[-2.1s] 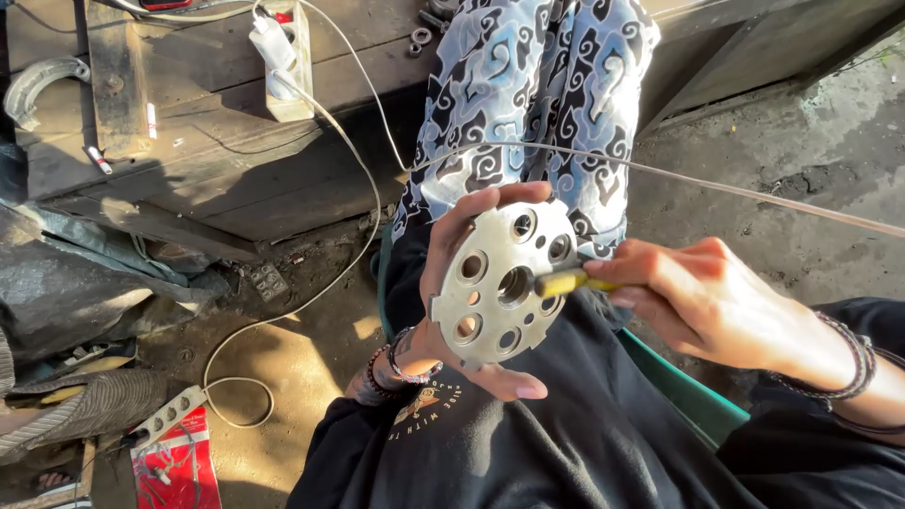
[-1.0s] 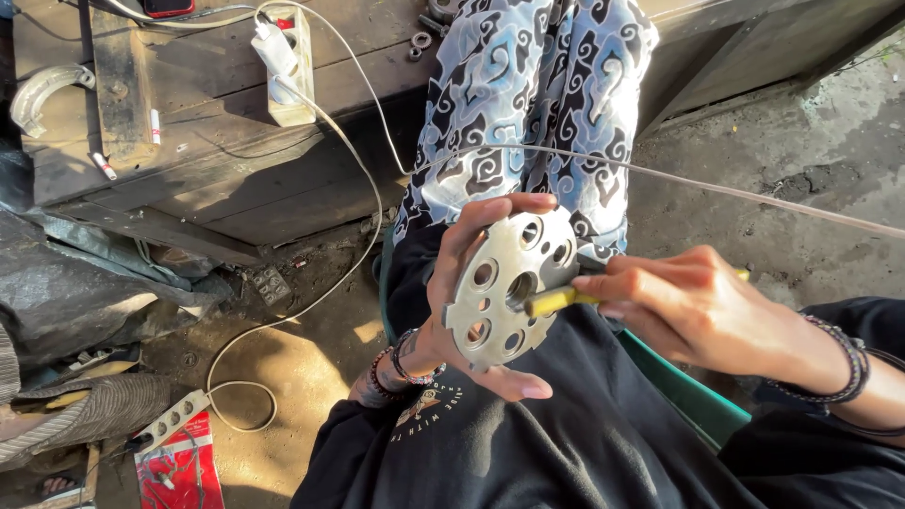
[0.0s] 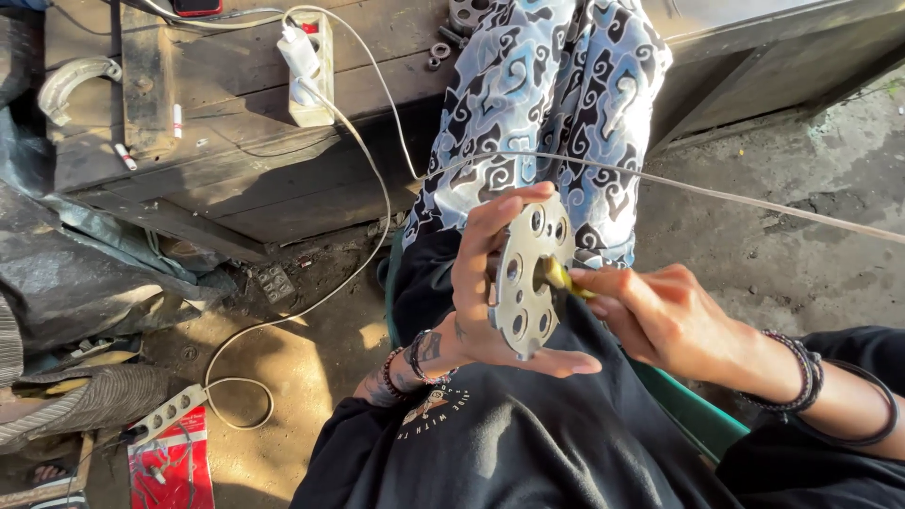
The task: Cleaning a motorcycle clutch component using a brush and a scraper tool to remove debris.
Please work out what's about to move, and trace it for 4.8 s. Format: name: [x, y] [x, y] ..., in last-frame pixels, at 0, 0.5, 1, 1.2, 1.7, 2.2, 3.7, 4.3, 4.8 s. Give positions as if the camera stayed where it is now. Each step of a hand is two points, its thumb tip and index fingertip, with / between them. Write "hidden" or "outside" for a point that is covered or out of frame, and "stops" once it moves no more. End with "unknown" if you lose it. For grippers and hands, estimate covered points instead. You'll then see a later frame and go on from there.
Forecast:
round perforated metal clutch plate: [532, 277] [521, 266] [561, 273] [563, 276] [561, 283] [556, 287] [542, 295] [547, 297] [551, 298]
yellow-handled wire brush: [577, 286] [566, 307] [573, 310] [574, 311] [581, 306] [600, 260] [596, 279] [695, 231] [699, 228]
left hand: [597, 357]/[514, 207] [583, 343]/[499, 193] [606, 369]/[576, 196] [607, 371]/[575, 197] [600, 379]/[580, 206] [596, 376]/[580, 212] [520, 334]/[585, 218] [527, 341]/[591, 236] [531, 344]/[595, 232]
right hand: [600, 304]/[584, 276] [591, 326]/[574, 303] [604, 324]/[586, 297] [602, 329]/[577, 296] [614, 323]/[597, 295] [620, 280]/[617, 267] [625, 283]/[609, 270] [649, 260]/[629, 247] [642, 260]/[634, 249]

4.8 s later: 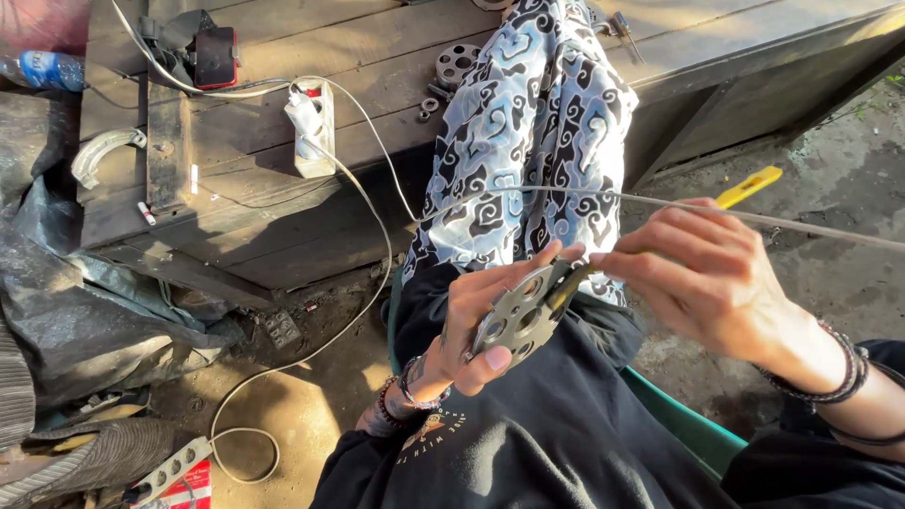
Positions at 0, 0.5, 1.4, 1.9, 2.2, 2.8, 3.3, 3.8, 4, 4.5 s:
round perforated metal clutch plate: [523, 315] [531, 295] [550, 323] [536, 340] [528, 330] [529, 288] [529, 304] [529, 306] [537, 323] [534, 334]
yellow-handled wire brush: [653, 243] [586, 265] [569, 294] [573, 281] [570, 267] [567, 246] [574, 259] [574, 253] [576, 246] [576, 253]
left hand: [508, 359]/[558, 253] [510, 322]/[548, 216] [555, 419]/[568, 247] [545, 434]/[555, 249] [524, 424]/[544, 252] [513, 401]/[524, 216] [520, 404]/[528, 216] [531, 402]/[540, 234] [530, 414]/[539, 273] [523, 424]/[562, 288]
right hand: [608, 275]/[599, 266] [608, 274]/[592, 257] [616, 306]/[580, 287] [622, 301]/[581, 279] [617, 285]/[582, 261] [618, 272]/[579, 245] [630, 289]/[585, 257] [632, 280]/[591, 252] stops

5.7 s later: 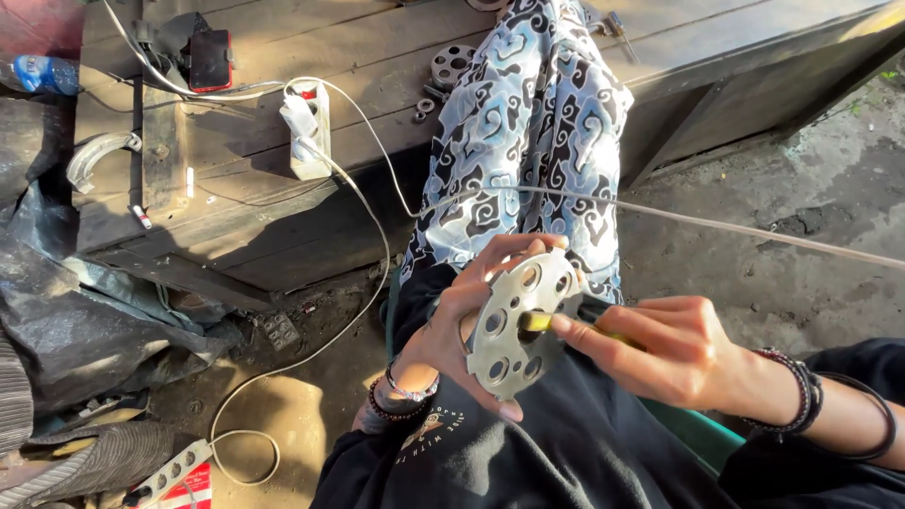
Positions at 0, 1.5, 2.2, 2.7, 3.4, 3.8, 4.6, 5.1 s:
round perforated metal clutch plate: [523, 324] [551, 349] [542, 341] [505, 304] [522, 330] [540, 339] [552, 341] [541, 318]
yellow-handled wire brush: [594, 329] [642, 273] [639, 286] [621, 267] [613, 315] [656, 326] [594, 324] [584, 318]
left hand: [519, 423]/[549, 262] [517, 434]/[580, 327] [502, 426]/[577, 299] [483, 395]/[501, 206] [549, 395]/[524, 276] [556, 415]/[556, 279] [566, 409]/[569, 284] [558, 385]/[550, 262]
right hand: [591, 323]/[561, 311] [611, 290]/[589, 280] [618, 295]/[587, 270] [641, 289]/[621, 254] [652, 336]/[628, 312] [666, 353]/[629, 327] [619, 328]/[596, 311] [611, 333]/[591, 308]

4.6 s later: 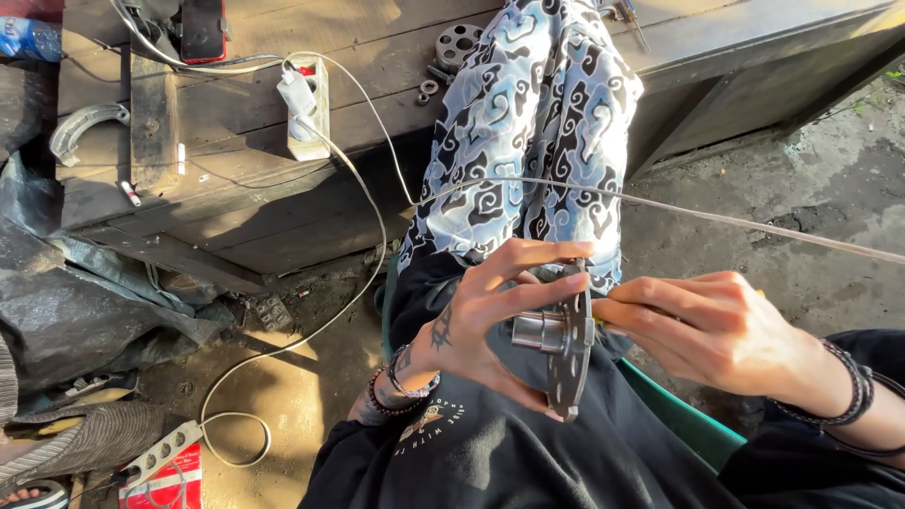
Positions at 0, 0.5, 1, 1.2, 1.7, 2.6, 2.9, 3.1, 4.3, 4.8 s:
round perforated metal clutch plate: [563, 336] [552, 312] [548, 311] [539, 317] [531, 320] [539, 345] [529, 326] [537, 353] [532, 296] [544, 316]
yellow-handled wire brush: [605, 320] [594, 313] [601, 313] [614, 311] [614, 308] [608, 346] [655, 288] [653, 293] [650, 313] [614, 313]
left hand: [573, 405]/[584, 279] [566, 380]/[565, 255] [561, 351]/[561, 268] [557, 369]/[548, 272] [550, 376]/[538, 279] [559, 384]/[548, 314] [543, 414]/[535, 262] [538, 442]/[541, 271] [563, 376]/[535, 229] [561, 329]/[550, 293]
right hand: [631, 324]/[609, 306] [622, 329]/[602, 303] [645, 338]/[609, 304] [658, 336]/[629, 306] [659, 334]/[615, 293] [658, 350]/[613, 334] [673, 290]/[653, 275] [662, 293]/[660, 278] [651, 331]/[630, 292] [628, 304]/[627, 330]

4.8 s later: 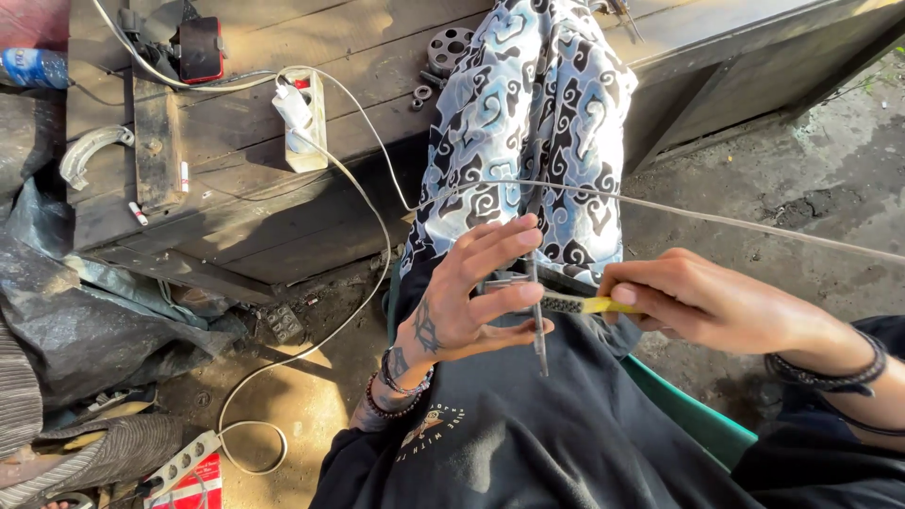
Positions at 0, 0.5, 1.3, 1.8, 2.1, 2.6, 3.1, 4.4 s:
round perforated metal clutch plate: [534, 311] [500, 323] [529, 330] [529, 334] [531, 340] [515, 327] [502, 319] [573, 333]
yellow-handled wire brush: [605, 304] [632, 281] [654, 302] [646, 309] [613, 321] [659, 300] [632, 307] [705, 364]
left hand: [554, 323]/[537, 287] [537, 387]/[470, 280] [556, 362]/[535, 299] [553, 356]/[535, 311] [556, 358]/[541, 330] [548, 396]/[506, 276] [540, 382]/[471, 287] [561, 321]/[564, 326]
right hand: [618, 295]/[620, 320] [641, 292]/[634, 274] [633, 301]/[627, 282] [621, 306]/[622, 290] [626, 328]/[619, 301] [635, 302]/[634, 286] [620, 327]/[619, 292] [643, 325]/[625, 338]

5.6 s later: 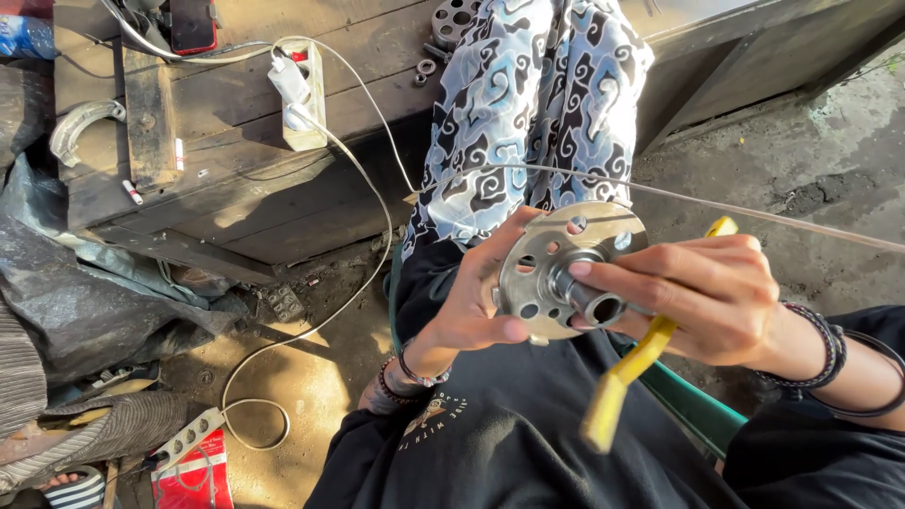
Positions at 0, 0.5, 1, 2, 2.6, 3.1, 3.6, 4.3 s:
round perforated metal clutch plate: [571, 271] [560, 297] [509, 279] [504, 276] [515, 281] [504, 282] [498, 276] [513, 275]
yellow-handled wire brush: [659, 334] [662, 323] [635, 320] [641, 296] [627, 293] [627, 292] [613, 286] [577, 341]
left hand: [527, 336]/[547, 220] [525, 371]/[571, 214] [511, 380]/[486, 187] [515, 372]/[473, 188] [521, 377]/[490, 194] [522, 373]/[477, 195] [533, 365]/[446, 207] [547, 362]/[459, 215]
right hand: [597, 309]/[585, 271] [585, 342]/[576, 272] [648, 331]/[632, 304] [636, 317]/[590, 308] [634, 314]/[587, 304] [635, 311]/[583, 302] [623, 305]/[582, 292] [612, 336]/[573, 321]

